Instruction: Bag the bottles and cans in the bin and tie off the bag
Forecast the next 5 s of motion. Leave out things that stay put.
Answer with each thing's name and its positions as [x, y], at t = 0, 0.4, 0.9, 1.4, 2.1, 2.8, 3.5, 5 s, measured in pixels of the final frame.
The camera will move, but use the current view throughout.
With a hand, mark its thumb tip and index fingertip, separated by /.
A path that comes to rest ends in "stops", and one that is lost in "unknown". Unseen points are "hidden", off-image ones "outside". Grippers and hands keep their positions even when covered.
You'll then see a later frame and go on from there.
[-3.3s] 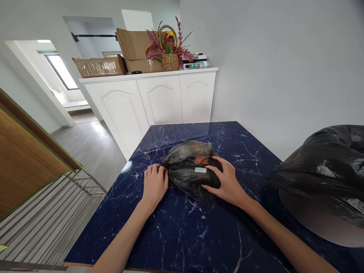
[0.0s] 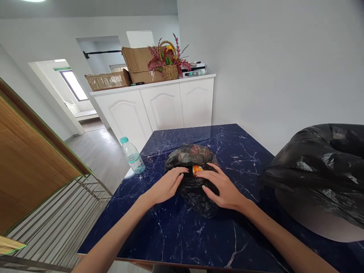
black plastic bag: [192, 176] [194, 175] [194, 172] [189, 173] [184, 168] [182, 170] [184, 168] [188, 173]
clear water bottle with teal cap: hidden [198, 156] [198, 156] [188, 152] [125, 138] [116, 170] [121, 165] [121, 165]
left hand: [181, 176]/[187, 172] [184, 163]/[188, 155] [193, 160]/[193, 152] [187, 161]/[185, 148] [124, 140]/[130, 130] [124, 169]/[112, 165] [135, 174]/[126, 169] [195, 185]/[195, 186]
right hand: [204, 187]/[195, 177] [205, 175]/[200, 161] [213, 166]/[211, 156] [215, 167]/[211, 164] [219, 167]/[220, 163] [217, 170]/[217, 158] [204, 180]/[202, 179] [210, 169]/[206, 161]

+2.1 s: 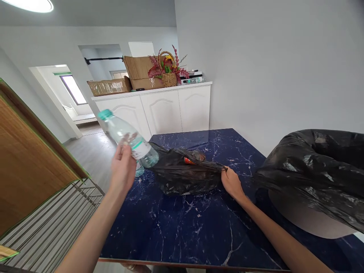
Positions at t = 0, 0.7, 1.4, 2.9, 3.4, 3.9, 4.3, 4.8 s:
black plastic bag: [183, 171] [182, 172] [183, 170] [187, 175] [187, 172] [185, 183] stops
clear water bottle with teal cap: [131, 141] [118, 172] [123, 168] stops
orange soda can: hidden hidden hidden [199, 175] [190, 180] [123, 199] [110, 193] [119, 188]
left hand: [129, 143]/[133, 134] [126, 171]/[114, 168] [137, 176]/[128, 171] [194, 186]/[194, 187] [191, 190]/[185, 173] [132, 195]/[112, 182] [120, 187]/[99, 180] [136, 196]/[123, 189]
right hand: [216, 170]/[218, 166] [215, 172]/[214, 160] [202, 182]/[200, 181] [208, 171]/[204, 164] [209, 174]/[203, 170] [208, 177]/[202, 174] [211, 173]/[208, 168] [210, 175]/[207, 168]

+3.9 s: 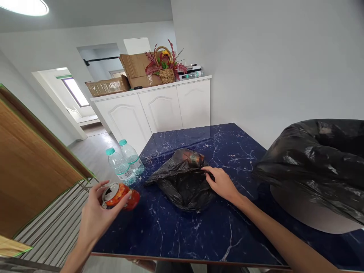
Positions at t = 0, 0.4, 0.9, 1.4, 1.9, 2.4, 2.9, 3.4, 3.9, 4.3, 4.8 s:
black plastic bag: [184, 180] [185, 181] [185, 181] [187, 174] [189, 167] [194, 171] [192, 169] [190, 171] [191, 170] [192, 172] [197, 184]
orange soda can: [121, 197] [110, 191] [117, 186] stops
orange soda can: [195, 159] hidden hidden hidden [198, 153] [185, 150] [103, 212] [103, 206] stops
left hand: [130, 193]/[110, 181] [119, 186]/[99, 180] [134, 194]/[121, 188] [187, 170]/[191, 162] [199, 158]/[199, 150] [193, 159]/[187, 147] [120, 209]/[107, 206] [119, 203]/[104, 204] [144, 203]/[137, 195] [171, 168]/[168, 170] [160, 167]/[173, 171]
right hand: [207, 174]/[201, 170] [210, 170]/[206, 165] [208, 172]/[204, 164] [200, 180]/[195, 168] [207, 171]/[208, 159] [214, 168]/[219, 161] [214, 168]/[216, 160] [211, 170]/[209, 161] [199, 188]/[192, 183] [199, 188]/[193, 179] unknown

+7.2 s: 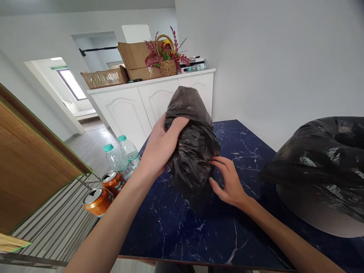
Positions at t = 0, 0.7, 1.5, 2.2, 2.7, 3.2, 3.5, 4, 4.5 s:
black plastic bag: [192, 148] [191, 178] [190, 189] [189, 193] [199, 204] [206, 194] [195, 196] [194, 198] [194, 213]
left hand: [171, 120]/[167, 118] [162, 169]/[161, 157] [174, 197]/[172, 177] [170, 201]/[174, 183] [163, 215]/[171, 199] [166, 218]/[180, 205] [165, 222]/[174, 203] [150, 236]/[153, 208] [135, 267]/[146, 246]
right hand: [210, 177]/[208, 163] [217, 165]/[215, 160] [199, 187]/[200, 172] [218, 236]/[202, 217] [232, 192]/[223, 176] [174, 202]/[168, 185] [183, 190]/[177, 178] [193, 176]/[187, 166] outside/[149, 223]

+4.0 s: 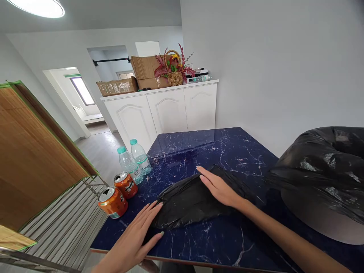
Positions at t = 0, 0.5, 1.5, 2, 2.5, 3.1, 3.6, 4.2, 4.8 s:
black plastic bag: [202, 199] [202, 213] [206, 206] [206, 201] [205, 207] [202, 203] [202, 204] [215, 182] [242, 165]
left hand: [159, 234]/[164, 206] [147, 259]/[159, 239] [207, 227]/[212, 205] [183, 232]/[189, 204] [187, 203]/[185, 202] [199, 211]/[205, 191] [195, 207]/[200, 187] [190, 201]/[190, 183] [190, 201]/[189, 186]
right hand: [201, 178]/[194, 168] outside/[161, 219] [196, 198]/[195, 183] [211, 240]/[196, 219] [223, 205]/[217, 186] [201, 217]/[197, 197] [208, 223]/[204, 201] [214, 203]/[217, 189] [239, 179]/[244, 176]

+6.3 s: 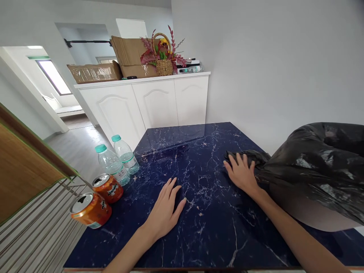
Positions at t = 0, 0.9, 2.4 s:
left hand: [184, 201]/[183, 186] [177, 178]/[178, 168] [177, 178]/[178, 169]

